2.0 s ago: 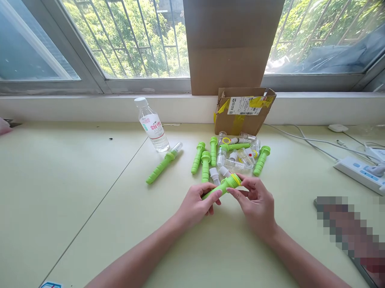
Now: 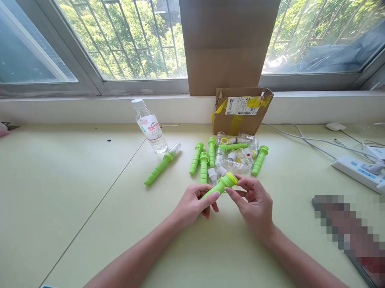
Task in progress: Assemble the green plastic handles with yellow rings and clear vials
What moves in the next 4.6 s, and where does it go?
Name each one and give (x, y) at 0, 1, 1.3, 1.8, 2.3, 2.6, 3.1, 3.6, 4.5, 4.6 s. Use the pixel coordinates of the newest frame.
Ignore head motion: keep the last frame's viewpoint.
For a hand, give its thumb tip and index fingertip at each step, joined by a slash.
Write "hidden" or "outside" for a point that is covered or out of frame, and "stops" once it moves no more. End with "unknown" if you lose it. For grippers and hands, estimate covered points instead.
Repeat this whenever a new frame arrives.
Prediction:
left hand: (221, 193)/(221, 200) (220, 189)/(218, 207) (218, 188)/(220, 202) (216, 185)/(220, 202) (221, 192)/(223, 200) (223, 194)/(219, 203) (220, 192)/(218, 207) (218, 189)/(220, 204) (223, 194)/(220, 199) (222, 193)/(218, 196)

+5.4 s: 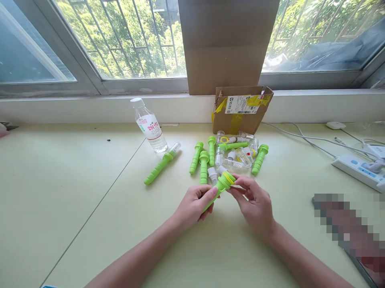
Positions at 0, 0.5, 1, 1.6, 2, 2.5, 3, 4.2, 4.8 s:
left hand: (218, 189)/(218, 203) (224, 194)/(218, 194) (223, 192)/(216, 199) (220, 189)/(217, 200) (219, 188)/(217, 205) (224, 196)/(217, 207) (223, 195)/(221, 209) (219, 195)/(220, 208) (220, 190)/(215, 197)

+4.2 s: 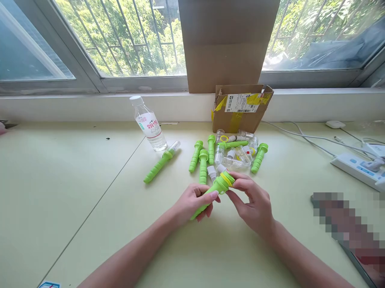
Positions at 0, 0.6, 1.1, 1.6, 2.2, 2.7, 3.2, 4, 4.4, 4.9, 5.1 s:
left hand: (218, 192)/(219, 206) (220, 188)/(214, 195) (217, 185)/(214, 199) (217, 184)/(214, 200) (214, 183)/(219, 201) (224, 195)/(216, 193) (220, 192)/(217, 194) (220, 191)/(217, 197) (219, 189)/(217, 197) (216, 187)/(215, 197) (217, 188)/(217, 200)

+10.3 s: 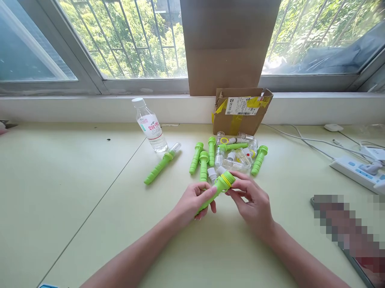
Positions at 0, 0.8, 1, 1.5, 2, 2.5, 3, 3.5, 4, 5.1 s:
left hand: (218, 189)/(216, 198) (221, 191)/(210, 194) (221, 190)/(210, 195) (220, 190)/(211, 197) (220, 188)/(219, 197) (224, 195)/(214, 194) (222, 191)/(215, 198) (220, 190)/(217, 197) (221, 189)/(221, 201) (223, 192)/(216, 194)

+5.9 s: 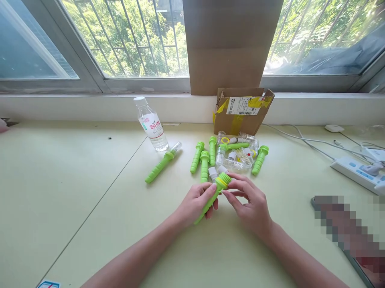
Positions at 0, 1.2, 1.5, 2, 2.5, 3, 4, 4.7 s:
green plastic handle: (212, 198) (210, 196) (211, 194) (218, 196) (219, 199) (206, 188) (206, 186) (203, 184)
yellow ring: (221, 182) (219, 179) (220, 181) (229, 194) (228, 196) (210, 185) (210, 181) (211, 179)
clear vial with white cap: (223, 170) (236, 177) (239, 178) (247, 189) (249, 191) (218, 168) (221, 168) (229, 169)
clear vial with white cap: (213, 174) (213, 174) (213, 174) (213, 174) (213, 174) hidden hidden (259, 177)
left hand: (218, 184)/(219, 201) (213, 179)/(215, 192) (216, 184)/(215, 194) (220, 202)/(220, 194) (222, 204)/(222, 198) (212, 193)/(211, 184) (211, 191)/(209, 182) (208, 186)/(207, 180)
right hand: (227, 192)/(226, 187) (229, 185)/(227, 185) (240, 180)/(239, 177) (254, 184)/(248, 188) (247, 189)/(245, 182) (236, 189)/(232, 176) (227, 188)/(223, 180) (273, 175)/(266, 174)

